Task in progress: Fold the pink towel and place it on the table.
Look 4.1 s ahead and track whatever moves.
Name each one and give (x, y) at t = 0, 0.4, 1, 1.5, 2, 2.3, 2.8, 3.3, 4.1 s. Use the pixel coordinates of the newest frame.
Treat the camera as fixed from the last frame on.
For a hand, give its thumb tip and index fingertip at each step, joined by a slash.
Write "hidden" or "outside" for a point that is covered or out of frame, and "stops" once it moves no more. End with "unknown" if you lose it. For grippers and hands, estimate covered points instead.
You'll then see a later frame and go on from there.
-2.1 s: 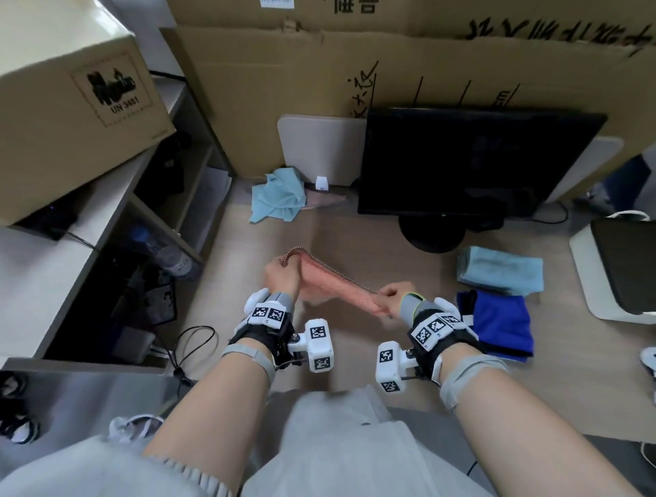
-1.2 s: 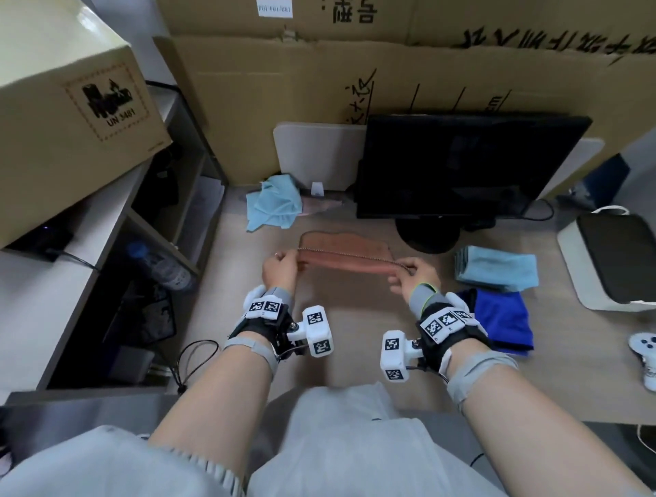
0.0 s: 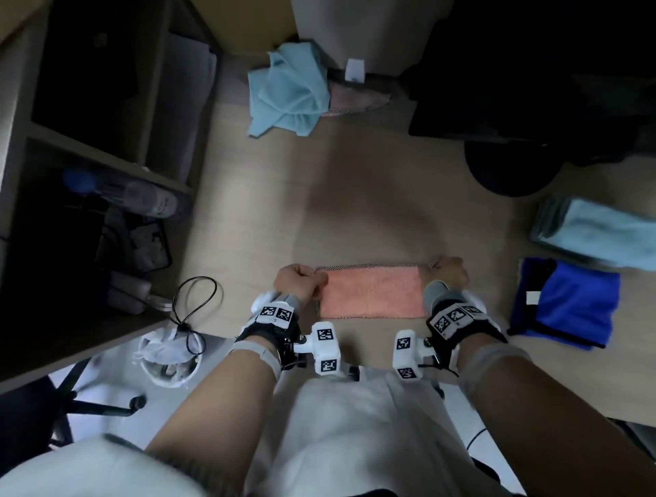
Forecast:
salmon-pink towel: (371, 292) (371, 292) (412, 294) (393, 285) (390, 298) (422, 300) (536, 285) (596, 298) (568, 310)
left hand: (326, 277)/(317, 278) (321, 291)/(318, 282) (357, 305)/(356, 308) (352, 282)/(360, 288) (364, 290)/(370, 290) (409, 301)/(410, 304) (506, 294)/(507, 284) (617, 281)/(600, 289) (565, 336)/(543, 296)
right hand: (421, 265)/(429, 271) (405, 276)/(419, 291) (459, 299)/(465, 292) (367, 287)/(367, 286) (391, 297)/(406, 298) (438, 309)/(436, 301) (550, 313)/(559, 300) (636, 315)/(630, 300) (621, 329)/(619, 304)

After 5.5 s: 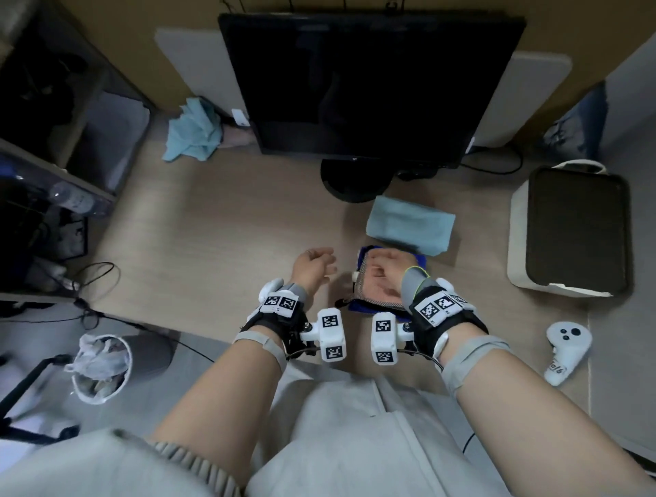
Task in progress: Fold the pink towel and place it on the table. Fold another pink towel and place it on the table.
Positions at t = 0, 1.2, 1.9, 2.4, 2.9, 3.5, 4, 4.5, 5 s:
salmon-pink towel: (377, 286) hidden (389, 278) stops
pale pink towel: (237, 136) (233, 136) (251, 232) (256, 234) (239, 219) (224, 230) (229, 255) (229, 269) (198, 242)
light blue towel: (194, 131) (194, 131) (230, 214) (203, 219) (155, 203) stops
left hand: (329, 258)/(333, 252) (157, 186)/(155, 181) (209, 219)/(214, 216) (198, 230)/(188, 219) (190, 218)/(195, 212) (207, 211)/(212, 217) (203, 236)/(208, 240) (184, 247)/(201, 243) (160, 199)/(166, 204)
right hand: (375, 261)/(369, 256) (198, 155)/(214, 138) (259, 251)/(269, 241) (257, 269)/(272, 258) (246, 246)/(259, 227) (241, 218)/(245, 225) (248, 255)/(253, 255) (239, 249)/(254, 252) (232, 259)/(240, 251)

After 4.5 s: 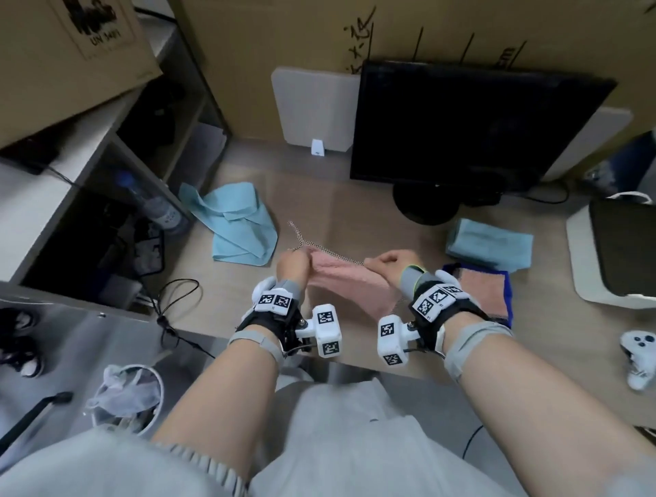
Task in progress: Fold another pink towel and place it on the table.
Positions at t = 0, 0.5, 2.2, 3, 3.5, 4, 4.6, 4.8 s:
pale pink towel: (351, 281) (313, 256) (345, 275) (336, 273) (348, 275) (359, 273) (338, 273) (350, 271)
left hand: (309, 259)/(321, 256) (281, 215)/(278, 220) (309, 251)/(311, 253) (309, 254)/(302, 241) (314, 266)/(317, 265) (334, 264)/(328, 265) (331, 260)/(331, 261) (330, 259)/(334, 262)
right hand: (366, 260)/(375, 265) (353, 271)/(355, 264) (389, 271)/(396, 272) unknown

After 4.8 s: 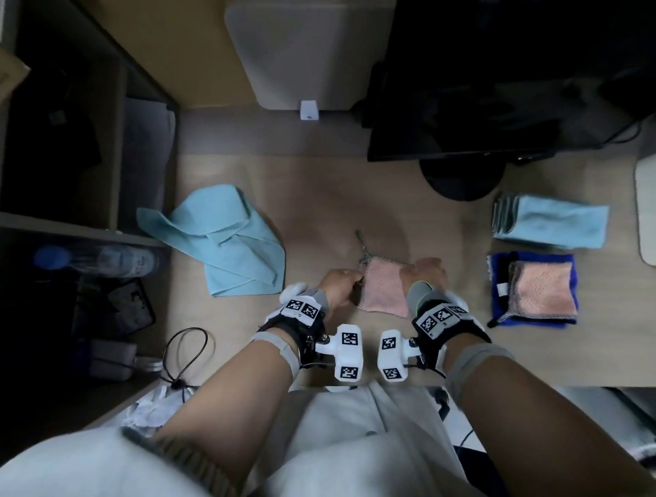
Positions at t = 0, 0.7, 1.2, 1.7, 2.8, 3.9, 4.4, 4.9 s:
pale pink towel: (384, 287) (432, 274) (510, 276) (556, 296) (586, 268) (559, 296) (552, 290) (564, 293)
left hand: (359, 277)/(365, 280) (416, 266)/(423, 273) (490, 253)/(489, 268) (539, 289)/(536, 299) (550, 269)/(561, 270) (553, 309)/(547, 275) (545, 298)/(537, 276) (555, 274)/(557, 275)
right hand: (401, 268)/(418, 266) (433, 271)/(430, 266) (522, 267)/(518, 259) (577, 284)/(570, 282) (617, 259)/(612, 270) (573, 284)/(575, 284) (579, 273)/(570, 269) (587, 273)/(582, 280)

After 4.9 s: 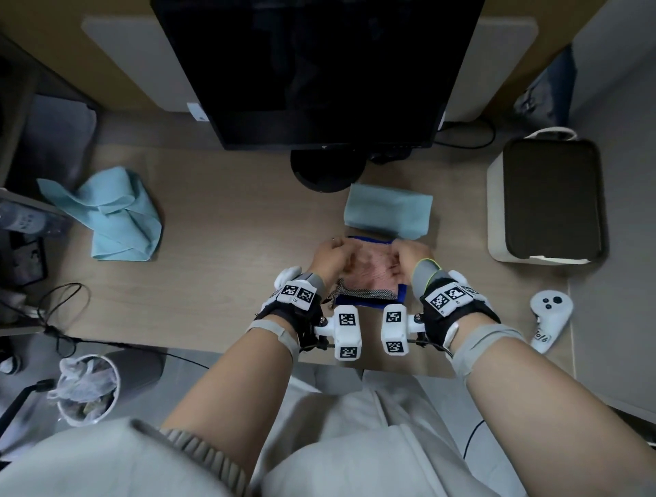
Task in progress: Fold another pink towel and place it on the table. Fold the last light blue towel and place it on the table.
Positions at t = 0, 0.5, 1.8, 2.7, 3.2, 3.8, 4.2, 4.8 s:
light blue towel: (113, 214) (113, 214) (113, 214) (139, 215) (220, 242) (201, 253) (170, 235) (119, 111)
left hand: (355, 247)/(357, 249) (354, 270)/(358, 251) (126, 244)/(130, 231) (139, 218)/(147, 220) (161, 238)/(167, 229) (143, 276)/(150, 266) (100, 208)/(98, 203) outside
right hand: (391, 250)/(387, 257) (384, 258)/(375, 254) (176, 242)/(171, 242) (143, 229)/(143, 228) (226, 230)/(225, 229) (244, 255)/(251, 248) (194, 211)/(191, 197) (127, 73)/(132, 70)

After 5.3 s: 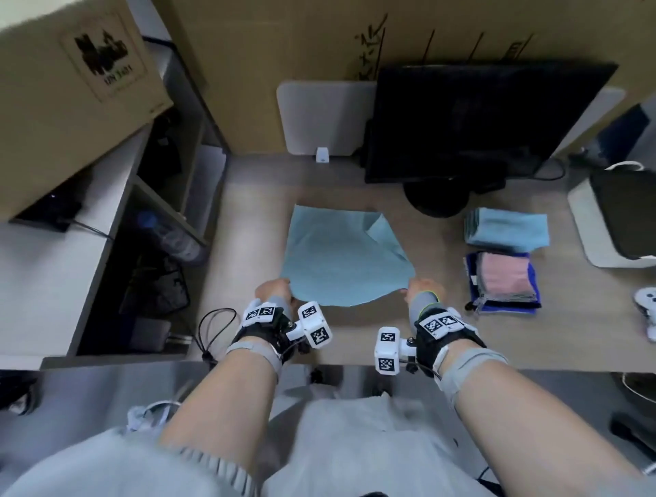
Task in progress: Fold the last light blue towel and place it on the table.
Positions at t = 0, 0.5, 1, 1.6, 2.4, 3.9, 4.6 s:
light blue towel: (343, 256) (357, 272) (369, 176) (351, 134) (334, 130) (342, 243) (340, 245)
left hand: (291, 287)/(295, 284) (296, 305)/(297, 289) (291, 95)/(300, 114) (245, 96)/(256, 112) (232, 86)/(248, 94) (278, 232)/(286, 241) (279, 238)/(281, 240)
right hand: (410, 279)/(410, 279) (413, 296)/(413, 294) (453, 106)/(446, 105) (449, 100)/(442, 111) (421, 87)/(413, 89) (393, 222)/(397, 230) unknown

